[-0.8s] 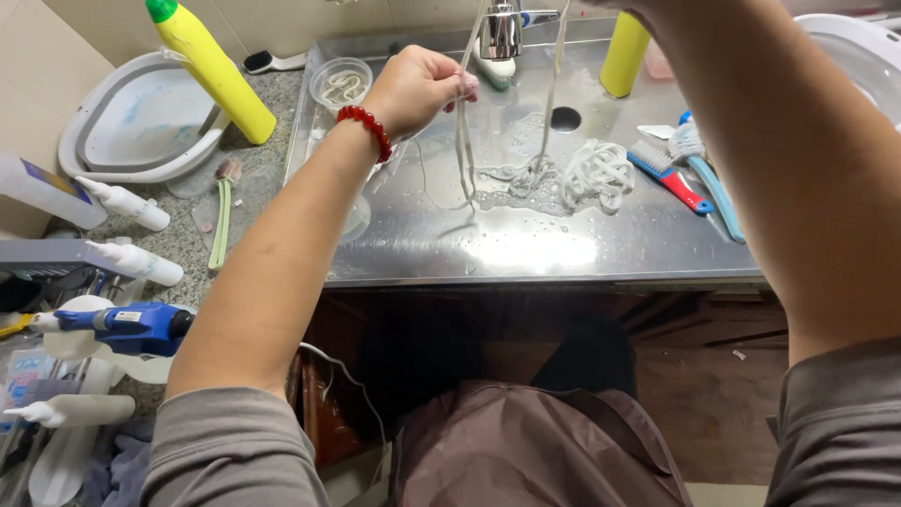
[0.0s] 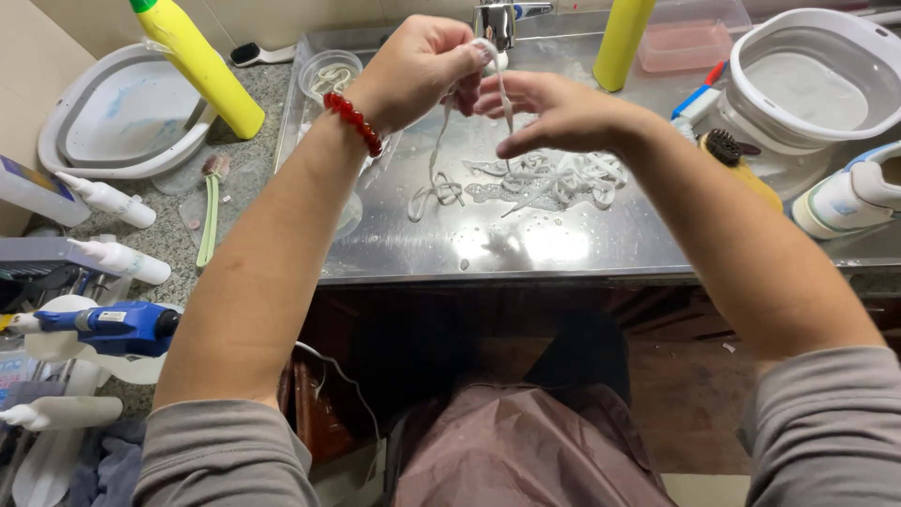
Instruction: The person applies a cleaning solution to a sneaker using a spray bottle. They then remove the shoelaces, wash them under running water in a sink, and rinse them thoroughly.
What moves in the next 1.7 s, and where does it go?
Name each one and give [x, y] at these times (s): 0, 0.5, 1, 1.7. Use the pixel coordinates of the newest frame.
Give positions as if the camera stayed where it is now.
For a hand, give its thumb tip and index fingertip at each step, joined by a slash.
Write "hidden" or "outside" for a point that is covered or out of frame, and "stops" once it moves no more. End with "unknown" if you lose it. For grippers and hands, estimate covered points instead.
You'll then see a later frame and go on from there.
white shoelace: [448, 115] [453, 119] [462, 120] [510, 235]
right hand: [501, 146]/[477, 107] [518, 176]/[522, 189] [616, 158]/[609, 174] [661, 214]/[660, 219]

